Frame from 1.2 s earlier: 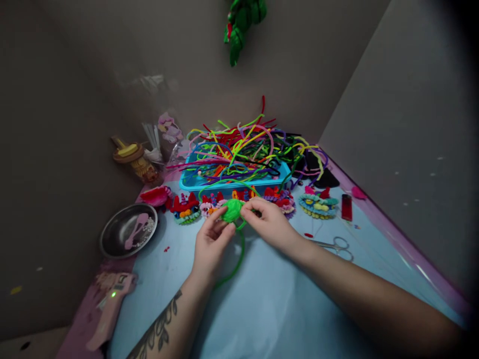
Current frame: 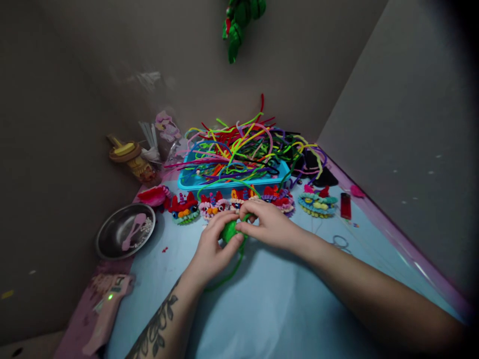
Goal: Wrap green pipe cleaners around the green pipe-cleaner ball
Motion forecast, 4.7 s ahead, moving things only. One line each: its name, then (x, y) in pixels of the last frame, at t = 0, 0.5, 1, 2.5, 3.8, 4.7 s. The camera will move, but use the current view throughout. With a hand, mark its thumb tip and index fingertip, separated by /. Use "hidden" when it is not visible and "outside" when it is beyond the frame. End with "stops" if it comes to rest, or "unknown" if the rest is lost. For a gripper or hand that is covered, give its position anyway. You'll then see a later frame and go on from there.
green pipe-cleaner ball: (231, 231) (232, 231) (219, 220) (233, 231) (221, 220) (226, 222)
left hand: (241, 236)/(242, 219) (232, 226)/(232, 219) (212, 216)/(211, 209) (235, 237)/(239, 221) (217, 220)/(216, 213) (225, 223)/(224, 216)
right hand: (238, 226)/(241, 224) (245, 210)/(242, 204) (286, 185)/(279, 179) (239, 229)/(250, 235) (239, 231)/(228, 228) (230, 247)/(226, 252)

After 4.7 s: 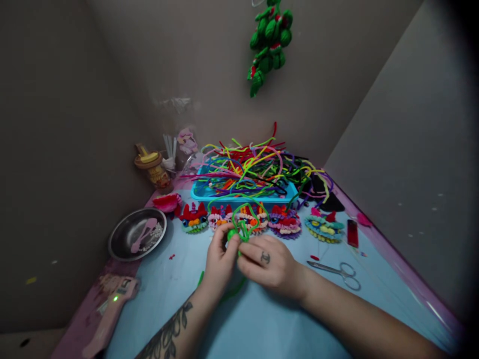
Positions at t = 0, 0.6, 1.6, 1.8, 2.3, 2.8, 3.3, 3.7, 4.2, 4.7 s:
green pipe-cleaner ball: (238, 234) (234, 234) (239, 239) (239, 241) (248, 251) (255, 272) (246, 244) (244, 239) (241, 240) (240, 236)
left hand: (236, 235)/(235, 228) (231, 232)/(230, 225) (242, 241)/(241, 228) (246, 245)/(243, 230) (253, 253)/(253, 239) (261, 272)/(262, 259) (254, 253)/(249, 234) (250, 253)/(249, 237) (248, 248)/(245, 234) (242, 247)/(240, 233)
right hand: (242, 259)/(238, 264) (256, 324)/(250, 341) (253, 239)/(238, 232) (254, 239)/(240, 233) (260, 240)/(251, 245) (258, 264)/(257, 268) (257, 243)/(251, 246) (256, 239)/(253, 244) (253, 232)/(252, 236) (248, 231)/(253, 234)

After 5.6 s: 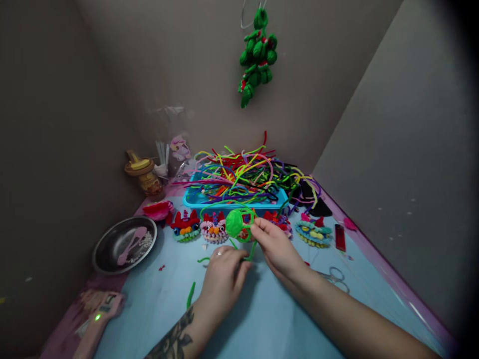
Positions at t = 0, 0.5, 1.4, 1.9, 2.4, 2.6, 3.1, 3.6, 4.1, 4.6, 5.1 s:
green pipe-cleaner ball: (238, 223) (248, 219) (234, 234) (240, 247) (252, 264) (254, 264) (233, 240) (236, 239) (236, 241) (235, 238) (239, 243)
left hand: (248, 264)/(249, 260) (211, 242)/(215, 248) (232, 252)/(234, 253) (238, 256)/(238, 258) (245, 266)/(241, 272) (245, 265)/(240, 272) (230, 246)/(227, 253) (230, 248)/(232, 255) (232, 246)/(232, 254) (229, 244)/(228, 250) (233, 250)/(234, 254)
right hand: (249, 225)/(253, 234) (256, 217)/(259, 224) (243, 238)/(246, 243) (250, 249)/(252, 253) (259, 256)/(256, 266) (260, 254)/(256, 264) (241, 243)/(240, 243) (243, 240)/(248, 246) (239, 242)/(247, 249) (244, 232)/(243, 228) (247, 231)/(248, 240)

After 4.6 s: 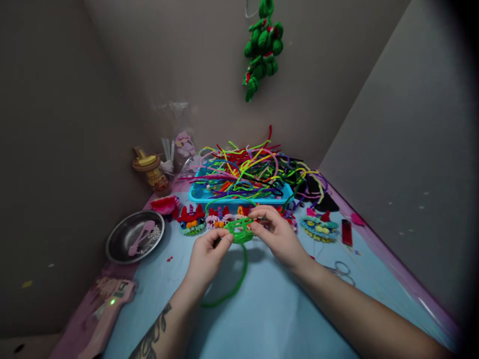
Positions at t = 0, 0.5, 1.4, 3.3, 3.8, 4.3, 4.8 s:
green pipe-cleaner ball: (239, 230) (244, 235) (182, 212) hidden hidden (247, 251) (243, 246)
pile of multicolored pipe cleaners: (245, 173) (245, 173) (245, 173) (250, 150) (250, 151) (250, 156) (244, 170)
left hand: (234, 235)/(233, 242) (238, 241)/(239, 245) (164, 218)/(167, 221) unknown
right hand: (249, 224)/(247, 220) (251, 224)/(252, 232) (291, 182)/(287, 178) (246, 171)/(234, 167) (246, 167)/(243, 165) (241, 174)/(241, 172) (289, 194)/(281, 197)

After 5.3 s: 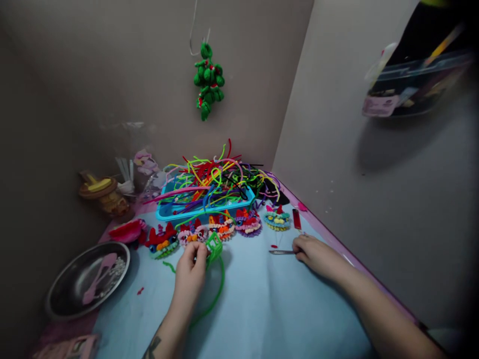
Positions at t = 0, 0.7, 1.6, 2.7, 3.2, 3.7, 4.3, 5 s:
green pipe-cleaner ball: (213, 246) (220, 249) (232, 264) stops
small metal scissors: (290, 252) (290, 260) (275, 232) (280, 233) (276, 238) (276, 238) (276, 239) (280, 238)
long green pipe cleaner: hidden hidden hidden hidden hidden (202, 152) (146, 107) outside
left hand: (206, 245)/(207, 254) (216, 249)/(216, 257) (218, 255)/(217, 250) (233, 191)/(229, 185) (233, 189)/(229, 185) (195, 132)/(197, 141) (181, 129)/(183, 130) (203, 260)/(210, 249)
right hand: (300, 255)/(295, 256) (309, 265)/(302, 266) (278, 232)/(258, 237) (275, 246)/(256, 245) (271, 254)/(253, 251) (272, 256)/(252, 251) (268, 258)/(251, 253) (276, 243)/(274, 251)

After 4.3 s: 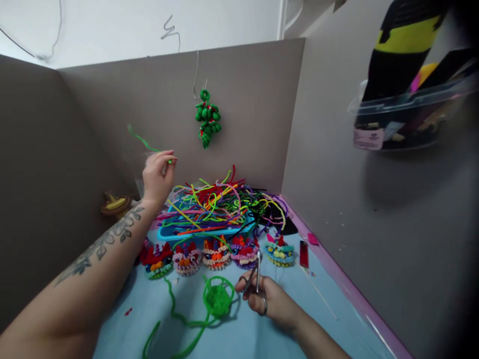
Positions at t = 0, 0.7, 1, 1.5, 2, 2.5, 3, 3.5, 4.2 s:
small metal scissors: (256, 279) (266, 278) (295, 306) (244, 310) (244, 310) (244, 310) (276, 320) (261, 315) (184, 346)
long green pipe cleaner: (148, 146) outside outside outside outside outside outside outside outside
left hand: (177, 160)/(180, 160) (180, 289)/(190, 277) (193, 290)/(196, 288) (195, 309)/(201, 307) (196, 315)/(203, 317) (192, 302)/(196, 302) (187, 290)/(186, 290) (188, 295)/(188, 294) (193, 309)/(193, 308)
right hand: (248, 300)/(238, 289) (267, 282)/(265, 290) (312, 307)/(308, 310) (203, 307)/(197, 306) (217, 305)/(209, 315) (274, 302)/(264, 293) (317, 316)/(306, 320) (298, 317)/(301, 324) outside

